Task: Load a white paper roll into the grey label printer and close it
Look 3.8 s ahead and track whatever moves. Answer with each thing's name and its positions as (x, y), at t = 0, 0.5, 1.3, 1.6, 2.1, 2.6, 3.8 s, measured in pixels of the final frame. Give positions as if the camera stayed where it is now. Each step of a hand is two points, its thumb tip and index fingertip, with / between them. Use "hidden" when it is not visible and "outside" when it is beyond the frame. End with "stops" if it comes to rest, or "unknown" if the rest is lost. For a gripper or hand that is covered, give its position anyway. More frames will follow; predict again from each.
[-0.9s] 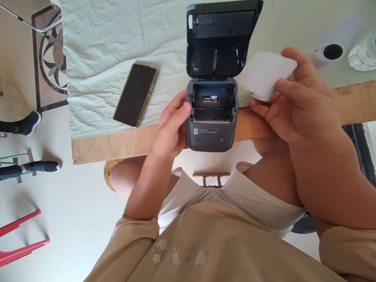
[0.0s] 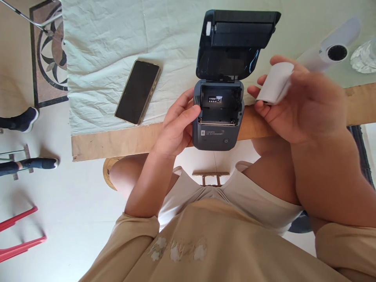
white paper roll with narrow core: (274, 84) (223, 100) (216, 121) (217, 139) (216, 139) (216, 137) (219, 121)
left hand: (196, 103)/(204, 89) (193, 104)/(204, 91) (209, 121)/(206, 87) (209, 122)/(207, 95) (210, 114)/(206, 93) (187, 87)/(205, 83) (200, 102)/(218, 98)
right hand: (279, 76)/(269, 62) (206, 113)/(225, 111) (266, 93)/(278, 36) (311, 56)/(285, 41) (220, 125)/(220, 84) (222, 123)/(220, 79) (222, 122)/(220, 103)

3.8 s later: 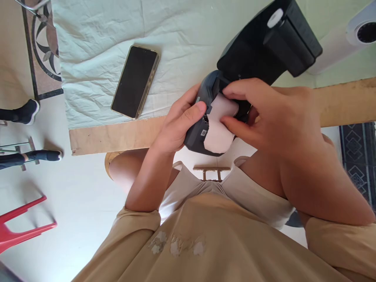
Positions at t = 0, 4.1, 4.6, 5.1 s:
white paper roll with narrow core: (222, 116) (279, 65) stops
white paper roll with wide black core: (344, 44) hidden hidden (251, 73)
left hand: (202, 93)/(222, 89) (180, 79)/(207, 98) (192, 85)/(211, 93) (187, 87)/(207, 94)

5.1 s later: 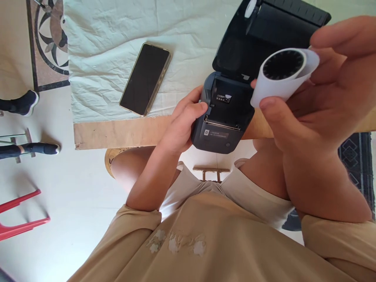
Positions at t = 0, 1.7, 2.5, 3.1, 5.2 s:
grey label printer: (223, 113) (226, 113) (228, 113) (226, 112) (230, 117)
white paper roll with wide black core: (281, 77) (231, 121) (225, 141) (224, 139) (375, 41)
left hand: (203, 87)/(220, 95) (223, 123)/(214, 79) (220, 122)/(212, 77) (194, 90)/(216, 80) (208, 105)/(222, 82)

